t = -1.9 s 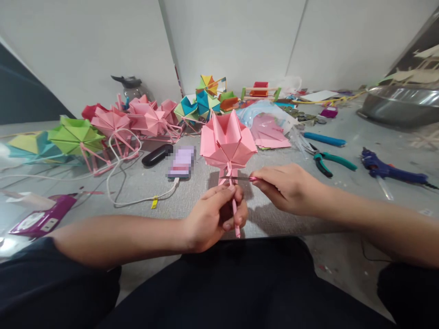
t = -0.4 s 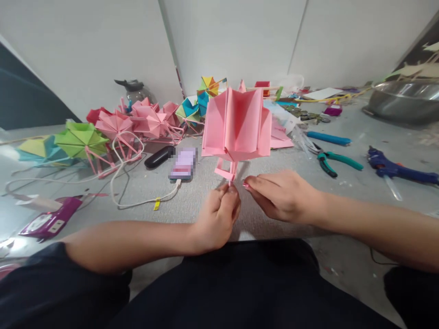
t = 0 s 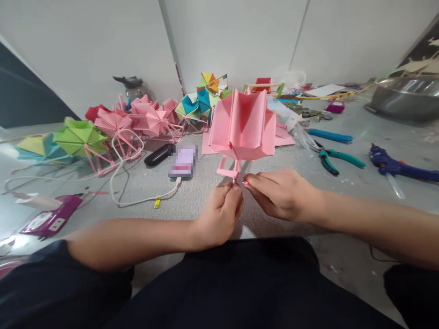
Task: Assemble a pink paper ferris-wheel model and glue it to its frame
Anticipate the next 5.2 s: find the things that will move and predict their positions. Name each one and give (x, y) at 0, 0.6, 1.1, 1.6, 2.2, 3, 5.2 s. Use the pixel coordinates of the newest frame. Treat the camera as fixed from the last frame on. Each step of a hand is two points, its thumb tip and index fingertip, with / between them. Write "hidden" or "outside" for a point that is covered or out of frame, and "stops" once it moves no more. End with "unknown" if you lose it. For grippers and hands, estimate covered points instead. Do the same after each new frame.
pink paper ferris-wheel model: (241, 130) (237, 150) (229, 153) (230, 151) (227, 148) (229, 146) hidden
pink utility knife: (247, 183) (246, 181) (248, 184) (243, 183) (279, 184) (302, 132) (266, 162)
short pink paper stick piece: hidden hidden hidden (236, 185) (249, 200) hidden hidden
left hand: (246, 182)/(230, 208) (250, 182)/(234, 211) (237, 180)/(234, 205) (246, 185)/(236, 211) (259, 205)/(256, 223) (217, 173)/(213, 165) unknown
right hand: (253, 188)/(245, 190) (248, 187)/(245, 192) (247, 188)/(254, 198) (240, 190)/(247, 199) (259, 200)/(258, 193) (292, 140)/(298, 140) (269, 162)/(261, 163)

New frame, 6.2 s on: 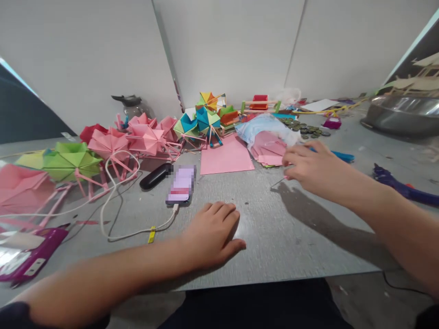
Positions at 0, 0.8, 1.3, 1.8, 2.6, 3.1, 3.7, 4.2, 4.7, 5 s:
pink utility knife: (263, 188) (257, 202) (341, 126) (344, 80) (240, 115) (240, 127) (309, 150) (300, 157) (293, 166) (305, 170)
left hand: (245, 245)/(239, 219) (228, 214)/(231, 220) (261, 218)/(241, 191) (346, 236)/(327, 201) (259, 259)/(257, 215) (251, 172)/(248, 170) (244, 171)/(245, 177) (347, 257)/(348, 253) (237, 190)/(229, 182) (239, 186)/(230, 175)

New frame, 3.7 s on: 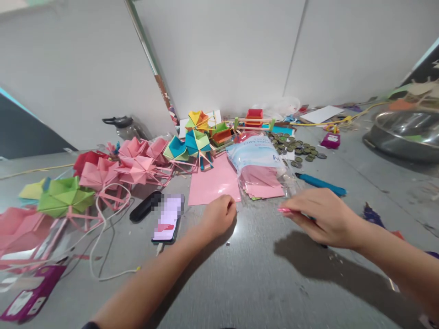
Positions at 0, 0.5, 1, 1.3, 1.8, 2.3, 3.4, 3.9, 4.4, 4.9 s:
pink utility knife: (285, 211) (280, 208) (281, 198) (293, 205) stops
pink paper sheet: (214, 180) (214, 180) (214, 180) (214, 180) (214, 180) (214, 180) (215, 183) (213, 191) (216, 198) (214, 196)
left hand: (231, 204)/(233, 209) (316, 323)/(319, 314) (223, 224)/(217, 213) (226, 220)/(219, 204) (228, 215)/(217, 196) (227, 214)/(225, 202) (222, 211)/(223, 200) (230, 233)/(225, 209) (226, 283)/(220, 273) (214, 253)/(211, 230)
right hand: (287, 209)/(280, 212) (277, 210)/(274, 210) (280, 202)/(280, 202) (231, 211)/(234, 207) (229, 211)/(234, 203) (230, 209)/(230, 188) (230, 209)/(228, 194) (237, 208)/(236, 203) (226, 231)/(227, 215) (234, 223)/(237, 205)

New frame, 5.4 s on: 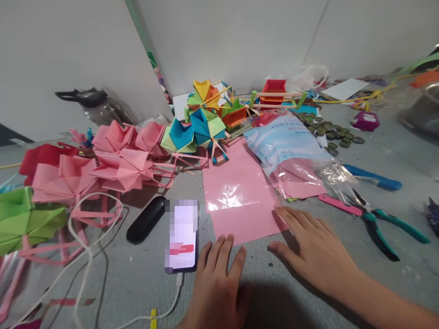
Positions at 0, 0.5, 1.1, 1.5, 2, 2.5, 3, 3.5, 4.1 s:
pink paper sheet: (240, 199) (246, 199) (254, 228) outside (286, 280) (274, 260) (262, 252) (263, 253) (269, 255)
left hand: (248, 281)/(245, 250) (246, 279)/(246, 255) (227, 305)/(236, 277) (262, 317)/(266, 298) (260, 290)/(255, 270) (246, 263)/(241, 249) (250, 276)/(247, 240) (248, 276)/(265, 264) (252, 279)/(260, 272)
right hand: (272, 238)/(273, 212) (278, 223)/(273, 221) (293, 260)/(295, 280) (388, 307)/(404, 320) (340, 274)/(322, 261) (280, 305)/(274, 298) (296, 272)/(284, 275) (294, 301)/(287, 295) (296, 262)/(286, 244)

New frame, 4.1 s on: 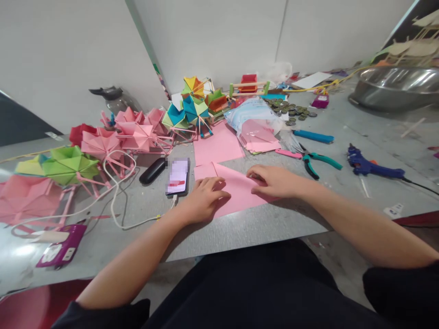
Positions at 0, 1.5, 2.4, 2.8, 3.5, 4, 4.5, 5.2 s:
pink paper sheet: (237, 189) (244, 189) (245, 191) stops
left hand: (222, 199)/(230, 199) (238, 202)/(242, 184) stops
right hand: (253, 189)/(248, 180) (280, 248)/(280, 211) (261, 194)/(265, 187) (261, 194)/(265, 186) (261, 194)/(266, 185) (268, 195)/(274, 183) (285, 199)/(285, 179) (266, 192)/(273, 182)

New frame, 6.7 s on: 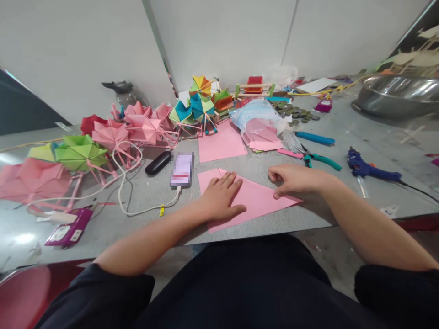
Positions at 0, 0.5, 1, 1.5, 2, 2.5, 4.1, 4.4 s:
pink paper sheet: (248, 198) (247, 199) (248, 200) (247, 204) (244, 199) (246, 200) (232, 148) (240, 191)
left hand: (245, 209)/(241, 181) (241, 205)/(228, 171) (242, 200)/(230, 172) (242, 201)/(227, 170) (241, 201)/(223, 168) (239, 197)/(222, 166) (99, 122)/(179, 135) unknown
right hand: (276, 195)/(277, 183) (276, 195)/(276, 182) (258, 192)/(251, 177) (241, 184)/(233, 179) (293, 201)/(273, 196) (308, 200)/(300, 199) (254, 148)/(250, 152) (255, 179)/(257, 180)

